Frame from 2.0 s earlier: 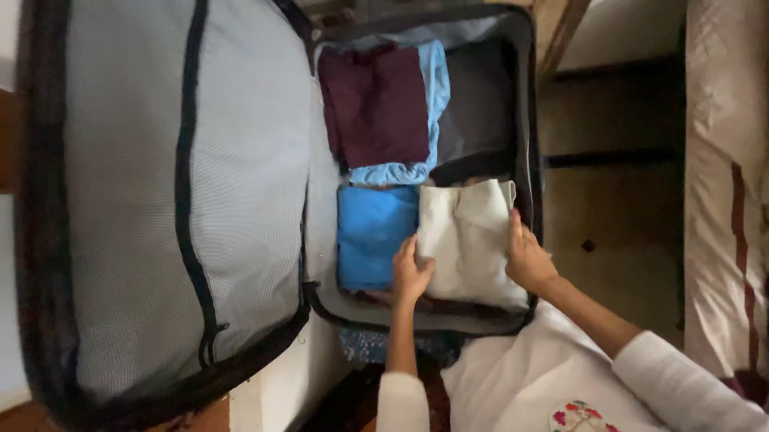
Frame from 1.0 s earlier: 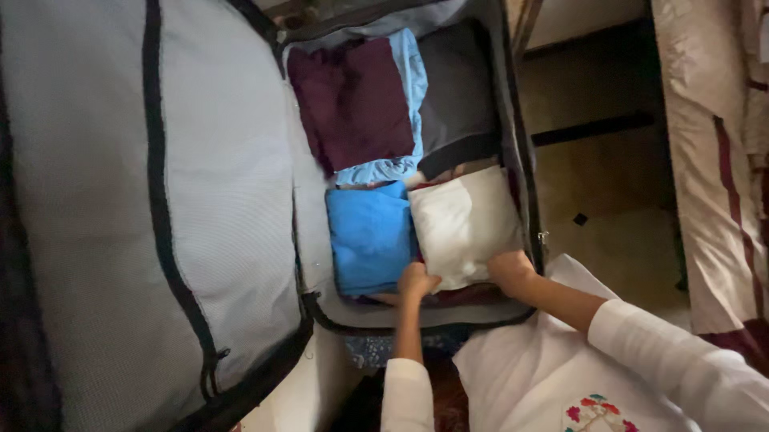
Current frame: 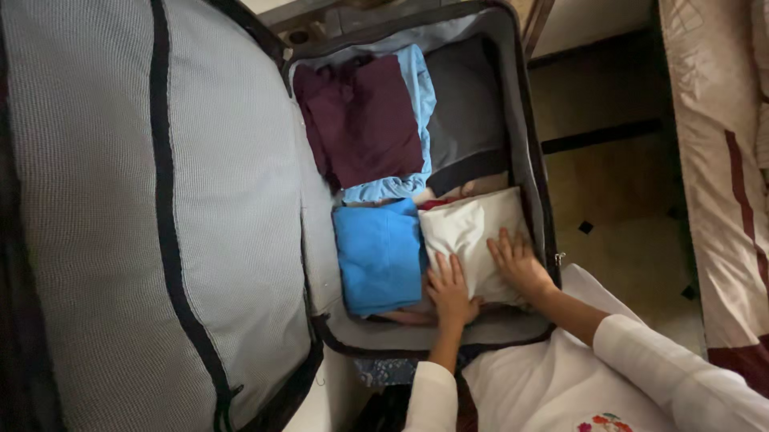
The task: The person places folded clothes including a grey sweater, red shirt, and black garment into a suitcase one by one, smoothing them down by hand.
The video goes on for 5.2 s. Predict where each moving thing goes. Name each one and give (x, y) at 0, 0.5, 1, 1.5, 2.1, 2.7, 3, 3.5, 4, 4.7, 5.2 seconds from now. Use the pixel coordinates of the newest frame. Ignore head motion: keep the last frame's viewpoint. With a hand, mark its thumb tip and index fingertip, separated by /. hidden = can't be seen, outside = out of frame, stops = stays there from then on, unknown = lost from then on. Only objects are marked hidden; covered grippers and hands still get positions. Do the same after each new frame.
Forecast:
folded cream garment: (476, 246) (469, 261) stops
left hand: (483, 299)/(450, 255) (486, 287)/(480, 238) (486, 290)/(472, 238) (478, 299)/(459, 238) (472, 295)/(457, 243) (474, 301)/(455, 244) (484, 278)/(452, 239) (639, 248)/(669, 210) outside outside outside
right hand: (505, 261)/(491, 237) (504, 278)/(499, 249) (508, 284)/(498, 255) (497, 252)/(480, 229) (496, 262)/(480, 235) (499, 272)/(487, 244) (490, 285)/(479, 263) (619, 260)/(622, 228) outside outside outside

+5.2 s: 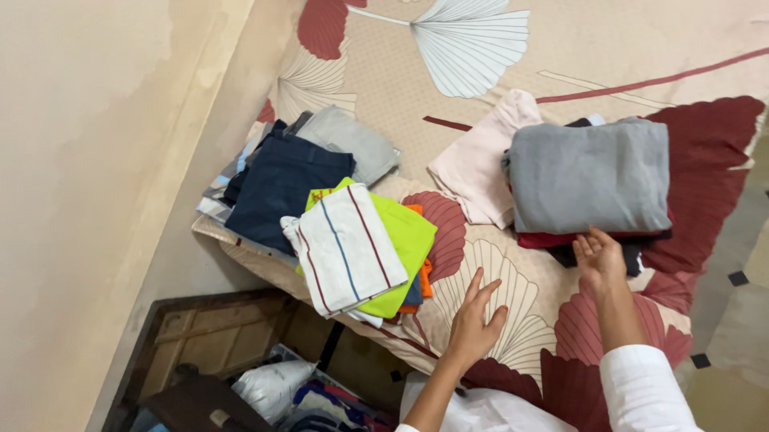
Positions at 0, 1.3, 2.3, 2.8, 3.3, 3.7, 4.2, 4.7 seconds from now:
grey knit sweater: (589, 176) (446, 231) (366, 370) (343, 353) (304, 372) (264, 401) outside outside
left hand: (504, 310)/(498, 281) (493, 317)/(501, 306) (337, 363)/(363, 340) (387, 379)/(354, 339) outside/(362, 413) outside outside outside
right hand: (594, 224)/(587, 219) (497, 212)/(480, 205) (390, 328)/(395, 278) (399, 295)/(381, 312) (361, 327)/(347, 344) (329, 357)/(318, 374) (283, 428)/outside outside

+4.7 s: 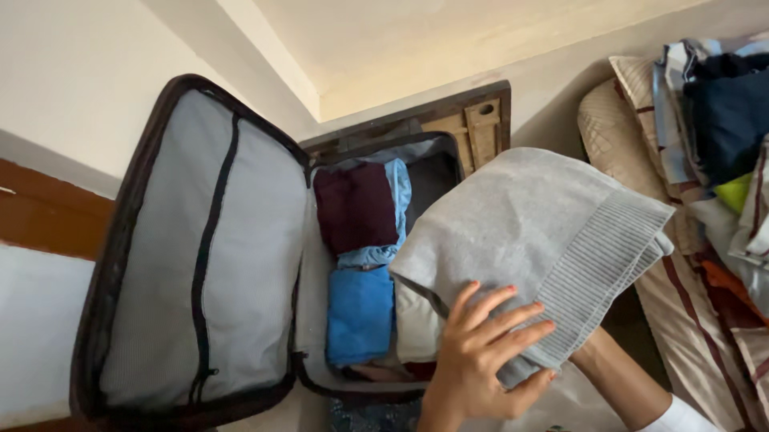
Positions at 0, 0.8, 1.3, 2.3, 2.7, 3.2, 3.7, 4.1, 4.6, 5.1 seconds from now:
grey knit sweater: (529, 246) (535, 266) (544, 262) (473, 266) (474, 274) (485, 275) (464, 275) (457, 269) (417, 278) (408, 247)
left hand: (548, 368)/(543, 333) (559, 365)/(583, 333) (561, 387)/(566, 346) (425, 288)/(459, 248) (420, 302)/(453, 268) (435, 308)/(452, 282) (428, 307)/(448, 282) (423, 311)/(444, 284) (374, 297)/(394, 267) (378, 269)/(399, 237)
right hand: (548, 270)/(515, 272) (560, 279)/(533, 278) (563, 289)/(544, 281) (442, 321)/(450, 229) (415, 348)/(413, 279) (430, 338)/(425, 285) (445, 307)/(435, 278) (416, 354)/(397, 312) (444, 308)/(426, 247) (456, 247)/(447, 191)

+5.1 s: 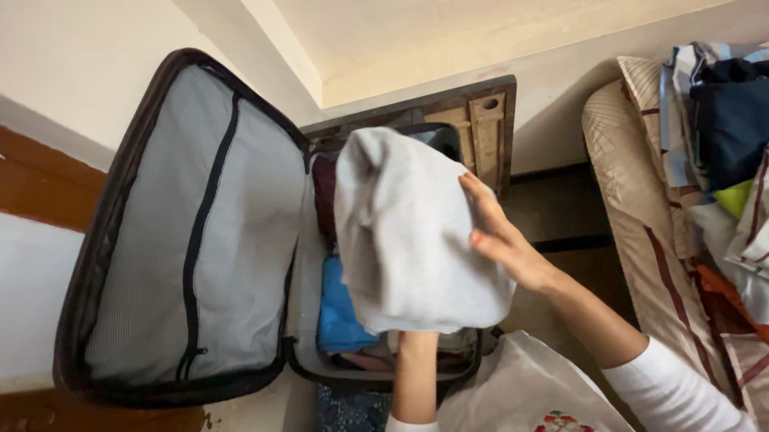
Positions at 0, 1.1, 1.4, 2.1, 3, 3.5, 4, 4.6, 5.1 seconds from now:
grey knit sweater: (418, 234) (504, 227) (523, 232) (537, 231) (548, 233) (527, 240) (526, 229) (473, 220) (471, 196)
left hand: (385, 256)/(408, 224) (628, 319)/(639, 302) (505, 288)/(500, 257) (479, 270)/(461, 269) (483, 289)/(472, 288) (443, 232)/(418, 206) (400, 230)/(404, 219) (377, 229)/(380, 221) (471, 247)/(452, 197)
right hand: (472, 237)/(464, 179) (541, 210)/(509, 202) (542, 210)/(510, 202) (558, 215)/(524, 206) (560, 222)/(524, 214) (543, 233)/(509, 229) (553, 222)/(514, 216) (549, 222)/(535, 215) (476, 250)/(478, 206)

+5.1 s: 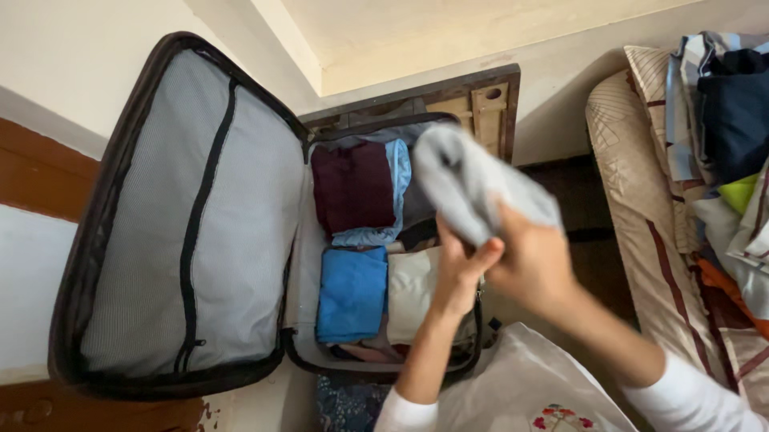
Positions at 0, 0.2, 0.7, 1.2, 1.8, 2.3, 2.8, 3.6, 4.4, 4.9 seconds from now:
grey knit sweater: (483, 192) (477, 214) (444, 233) (447, 220) (492, 246) (472, 244) (484, 261) (472, 250) (465, 287) (474, 279)
left hand: (484, 243)/(463, 193) (477, 232)/(457, 205) (418, 239)/(410, 220) (405, 235)/(418, 215) (499, 244)/(452, 206) (456, 246)/(446, 216) (430, 234)/(435, 214) (462, 229)/(447, 214) (466, 279)/(465, 228) (462, 274)/(460, 226)
right hand: (487, 247)/(490, 202) (468, 279)/(471, 211) (471, 298)/(447, 247) (490, 255)/(487, 207) (485, 241)/(484, 220) (460, 264)/(460, 225) (491, 229)/(479, 223) (466, 297)/(448, 270) (477, 251)/(490, 241) (481, 252)/(481, 211)

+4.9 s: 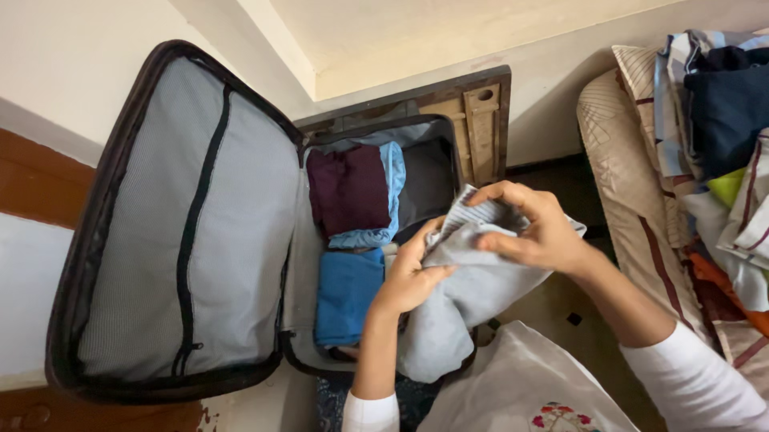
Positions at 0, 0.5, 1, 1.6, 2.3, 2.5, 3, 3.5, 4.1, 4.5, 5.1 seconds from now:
grey knit sweater: (471, 274) (460, 261) (441, 230) (481, 226) (474, 227) (472, 243) (406, 287) (353, 302) (349, 286) stops
left hand: (459, 269)/(456, 220) (428, 266)/(418, 218) (435, 208)/(401, 177) (534, 263)/(510, 208) (405, 298)/(423, 275) (427, 312)/(418, 287) (396, 340)/(377, 325) (351, 346)/(332, 343) (352, 316)/(341, 338) (347, 309)/(338, 314) (344, 316)/(326, 325)
right hand: (477, 246)/(477, 205) (528, 230)/(526, 229) (503, 235)/(492, 210) (526, 219)/(513, 214) (515, 209)/(495, 190) (505, 230)/(491, 219) (438, 299)/(436, 281) (380, 303)/(381, 286) (391, 315)/(404, 293) (396, 317)/(398, 308) (387, 313)/(392, 304)

